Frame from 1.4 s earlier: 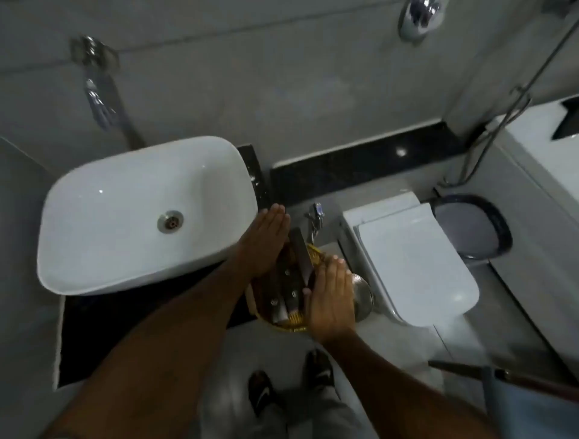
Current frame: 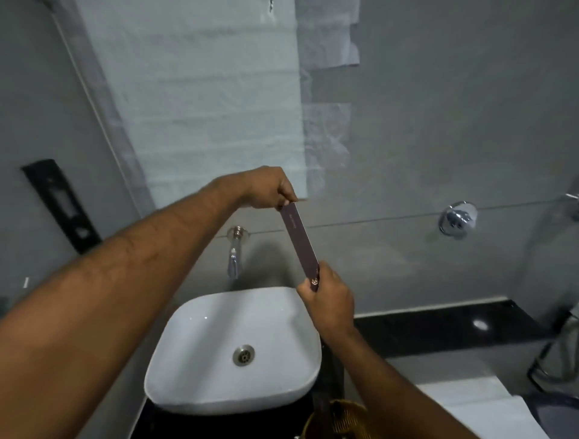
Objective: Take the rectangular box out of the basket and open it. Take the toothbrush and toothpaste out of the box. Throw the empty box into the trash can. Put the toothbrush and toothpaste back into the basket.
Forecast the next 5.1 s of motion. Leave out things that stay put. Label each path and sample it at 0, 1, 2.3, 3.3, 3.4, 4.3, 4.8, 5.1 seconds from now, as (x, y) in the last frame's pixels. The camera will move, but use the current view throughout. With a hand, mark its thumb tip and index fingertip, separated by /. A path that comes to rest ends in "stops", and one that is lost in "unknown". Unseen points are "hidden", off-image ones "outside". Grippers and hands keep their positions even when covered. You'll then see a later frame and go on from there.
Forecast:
long dark brown box: (300, 243) (260, 226) (412, 309) outside outside outside outside hidden
white toothbrush: hidden hidden (322, 324) outside outside (332, 403) (371, 416) (364, 427)
small toothpaste tube: hidden hidden (316, 359) outside outside (341, 385) (303, 396) (333, 413)
left hand: (281, 202)/(295, 205) (233, 241)/(248, 238) (326, 347)/(334, 357) outside outside (350, 399)/(350, 407) (312, 391)/(317, 401) (333, 420)/(338, 435)
right hand: (307, 281)/(312, 275) (274, 200)/(268, 192) (443, 356)/(438, 341) outside outside (366, 394)/(360, 376) outside outside

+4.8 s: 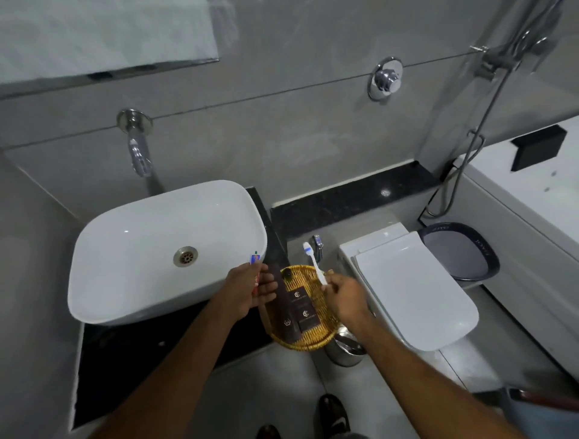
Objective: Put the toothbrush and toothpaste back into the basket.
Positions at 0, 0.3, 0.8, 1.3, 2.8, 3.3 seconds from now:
white toothbrush: (318, 269) (312, 279) (304, 283) (305, 281) (311, 295) (312, 297)
small toothpaste tube: (255, 272) (284, 277) (277, 285) (279, 285) (319, 296) (319, 296)
left hand: (263, 264)/(269, 270) (286, 281)/(291, 290) (278, 287)/(285, 295) (281, 287)/(285, 295) (285, 283)/(284, 272) (277, 292)/(275, 278)
right hand: (326, 285)/(321, 286) (322, 294)/(319, 297) (316, 301)/(314, 303) (312, 299)/(310, 300) (322, 317)/(324, 315) (325, 323)/(331, 318)

